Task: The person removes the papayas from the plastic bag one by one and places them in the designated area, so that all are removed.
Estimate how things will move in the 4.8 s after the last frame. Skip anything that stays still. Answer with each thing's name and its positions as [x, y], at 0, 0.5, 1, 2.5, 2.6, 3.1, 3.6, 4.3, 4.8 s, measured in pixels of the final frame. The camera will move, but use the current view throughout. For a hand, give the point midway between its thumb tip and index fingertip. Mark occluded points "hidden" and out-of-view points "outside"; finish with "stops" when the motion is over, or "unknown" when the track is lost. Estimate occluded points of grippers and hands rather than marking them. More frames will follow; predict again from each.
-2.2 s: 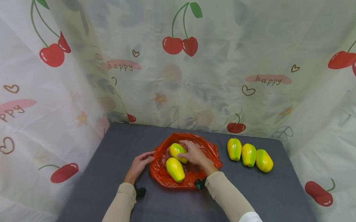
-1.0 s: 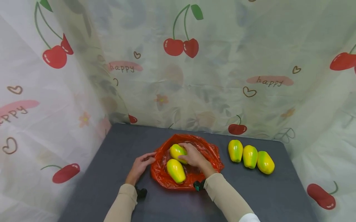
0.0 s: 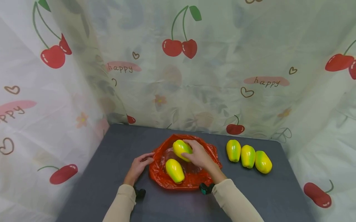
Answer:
yellow-green papaya: [182, 150] [192, 151] [203, 155] [236, 171] [236, 172] stops
right hand: [182, 145] [191, 147] [202, 150] [234, 166] [234, 167] [234, 169] [234, 168] [232, 162] [224, 157]

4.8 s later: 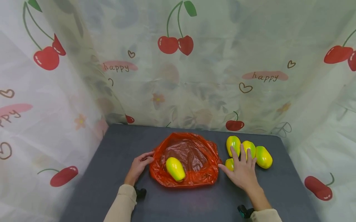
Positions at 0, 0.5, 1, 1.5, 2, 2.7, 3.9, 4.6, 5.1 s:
yellow-green papaya: [176, 169] [176, 169] [176, 169] [176, 169] [176, 169] [175, 169] [176, 166] [184, 163] [194, 162]
right hand: [224, 154] [212, 154] [195, 156] [182, 158] [172, 163] [171, 163] [172, 162] [180, 158] [191, 157]

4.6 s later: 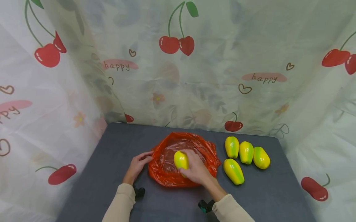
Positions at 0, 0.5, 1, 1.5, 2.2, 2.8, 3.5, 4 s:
yellow-green papaya: [182, 163] [193, 162] [205, 159] [219, 156] [240, 157] [251, 166] [252, 176] [251, 175]
right hand: [179, 157] [189, 157] [201, 154] [216, 151] [236, 151] [248, 159] [249, 170] [248, 169]

